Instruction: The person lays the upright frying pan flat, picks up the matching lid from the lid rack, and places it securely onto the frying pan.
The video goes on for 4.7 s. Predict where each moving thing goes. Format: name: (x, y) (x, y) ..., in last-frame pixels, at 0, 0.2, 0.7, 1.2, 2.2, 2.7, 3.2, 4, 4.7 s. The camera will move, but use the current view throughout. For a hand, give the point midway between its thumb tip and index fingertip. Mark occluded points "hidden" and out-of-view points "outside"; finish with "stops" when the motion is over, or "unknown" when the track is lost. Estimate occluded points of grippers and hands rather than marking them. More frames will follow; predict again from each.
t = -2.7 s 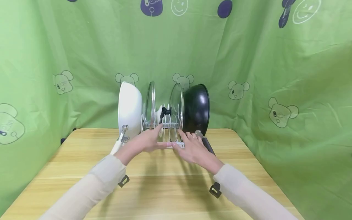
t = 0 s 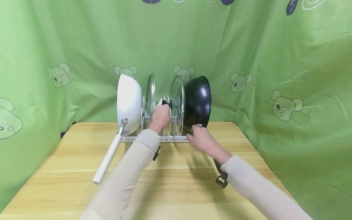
right hand: (199, 132) (204, 129) (214, 130) (215, 138) (211, 143) stops

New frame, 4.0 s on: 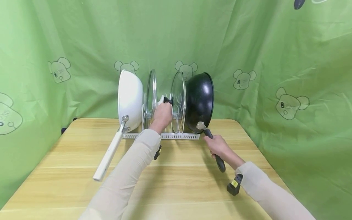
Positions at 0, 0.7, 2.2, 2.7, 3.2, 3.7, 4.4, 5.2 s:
black frying pan: (200, 100) (201, 100) (205, 80) (215, 68) (227, 67) (223, 78) (230, 96) (231, 109)
right hand: (214, 140) (215, 140) (221, 124) (226, 113) (239, 113) (247, 122) (252, 133) (253, 145)

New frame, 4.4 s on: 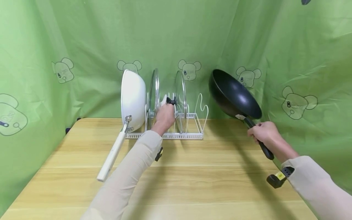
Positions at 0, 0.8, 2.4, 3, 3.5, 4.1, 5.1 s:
black frying pan: (234, 95) (235, 109) hidden (234, 122) stops
left hand: (179, 116) (179, 117) (179, 118) (179, 118) (178, 115) (178, 109) (179, 101)
right hand: (257, 133) (258, 146) unknown

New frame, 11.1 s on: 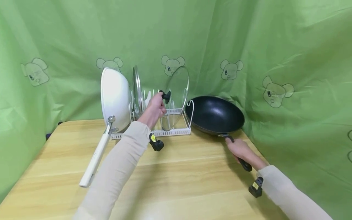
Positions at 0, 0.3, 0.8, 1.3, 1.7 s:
glass lid with black handle: (175, 98) (176, 96) (180, 93) (187, 87) (198, 88)
left hand: (171, 94) (173, 93) (176, 89) (182, 82) (190, 74)

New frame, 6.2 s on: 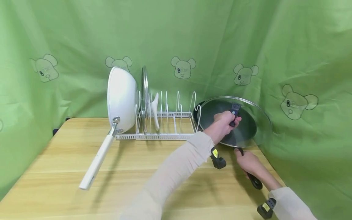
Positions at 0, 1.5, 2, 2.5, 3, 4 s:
glass lid with black handle: (234, 121) (228, 123) (227, 124) (227, 123) stops
left hand: (243, 116) (238, 116) (239, 118) (241, 124) stops

